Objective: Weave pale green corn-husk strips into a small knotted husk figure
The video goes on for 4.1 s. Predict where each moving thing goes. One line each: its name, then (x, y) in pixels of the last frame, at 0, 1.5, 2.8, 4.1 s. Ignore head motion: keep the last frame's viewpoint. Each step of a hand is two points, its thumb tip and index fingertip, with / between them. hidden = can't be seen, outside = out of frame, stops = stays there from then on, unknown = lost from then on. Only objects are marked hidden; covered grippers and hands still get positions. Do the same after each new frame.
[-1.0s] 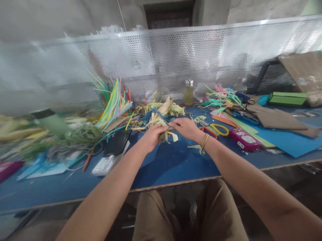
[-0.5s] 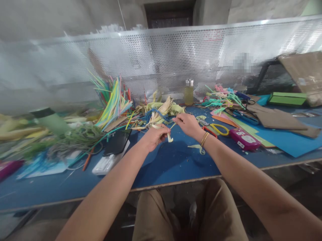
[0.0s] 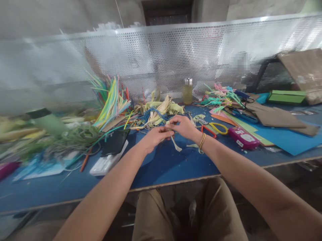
pale green corn-husk figure with loose strips: (168, 130) (161, 125) stops
left hand: (175, 133)/(172, 134) (171, 131)/(169, 124) (170, 131)/(168, 122) (172, 133)/(169, 125)
right hand: (166, 127)/(169, 129) (170, 129)/(169, 132) (172, 123)/(172, 125) (171, 123)/(169, 120)

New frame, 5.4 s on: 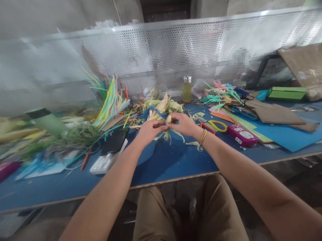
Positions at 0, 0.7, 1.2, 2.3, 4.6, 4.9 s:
left hand: (169, 127)/(168, 126) (172, 128)/(170, 131) (173, 129)/(172, 131) (169, 126)/(162, 130) unknown
right hand: (168, 125)/(171, 126) (166, 118)/(172, 124) (171, 113)/(175, 120) (169, 124)/(170, 127) (164, 129)/(162, 129) (162, 124)/(162, 125)

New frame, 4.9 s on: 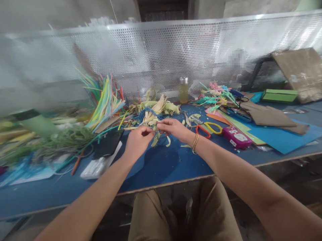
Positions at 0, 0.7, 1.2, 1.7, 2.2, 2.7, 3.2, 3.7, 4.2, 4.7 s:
left hand: (155, 135)/(154, 137) (161, 127)/(158, 129) (151, 124)/(152, 126) (158, 130)/(154, 126) (161, 135)/(159, 128) (159, 132)/(156, 131) (160, 130)/(159, 130) (156, 129)/(153, 131) (155, 126)/(153, 126) (157, 127)/(154, 128)
right hand: (157, 127)/(157, 128) (158, 133)/(160, 125) (159, 131)/(160, 132) (159, 129)/(160, 130) (158, 129)/(160, 129) (165, 119)/(169, 121) (163, 120)/(167, 122) (161, 122)/(166, 124) (161, 124)/(164, 124) (158, 131)/(159, 127)

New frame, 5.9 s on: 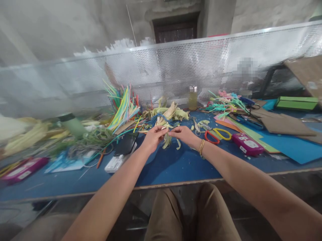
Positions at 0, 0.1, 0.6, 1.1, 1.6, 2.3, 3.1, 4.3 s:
left hand: (170, 131)/(166, 129) (170, 131)/(166, 130) (170, 131)/(166, 129) (167, 129)/(164, 129) (166, 129)/(164, 129) (170, 131)/(167, 132) (168, 130)/(167, 133) (159, 126)/(156, 128)
right hand: (168, 135)/(170, 136) (168, 135)/(170, 136) (168, 133)/(171, 136) (169, 131)/(174, 135) (169, 130)/(174, 135) (168, 132)/(173, 136) (172, 126)/(174, 129) (172, 128)/(174, 130)

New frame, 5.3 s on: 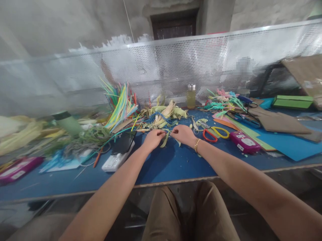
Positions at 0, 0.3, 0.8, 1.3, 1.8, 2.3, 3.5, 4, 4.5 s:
pale green corn-husk figure with loose strips: (167, 135) (165, 133) (164, 131) (165, 132) (165, 133) (165, 134) (171, 137) (163, 129) (163, 128)
left hand: (166, 134)/(167, 135) (169, 130)/(167, 133) (170, 133)/(168, 134) (170, 135)/(168, 135) (172, 135)/(169, 135) (171, 136)/(169, 136) (176, 137)/(172, 139) (167, 127)/(163, 127) (168, 130)/(166, 128)
right hand: (171, 135)/(174, 137) (170, 134)/(171, 135) (171, 133)/(171, 134) (174, 131)/(172, 132) (172, 135)/(170, 136) (173, 133)/(173, 135) (171, 124)/(175, 129) (166, 136)/(168, 133) (170, 130)/(171, 133)

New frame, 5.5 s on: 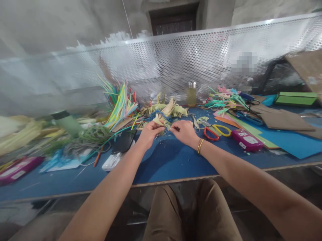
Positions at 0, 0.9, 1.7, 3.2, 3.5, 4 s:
left hand: (166, 129)/(164, 123) (167, 128)/(164, 125) (167, 127)/(163, 126) (169, 130)/(165, 129) (170, 130)/(167, 129) (169, 132)/(168, 131)
right hand: (171, 129)/(172, 132) (166, 132)/(170, 134) (166, 133)/(168, 137) (169, 127)/(170, 129) (170, 126)/(170, 129) (169, 130)/(171, 132)

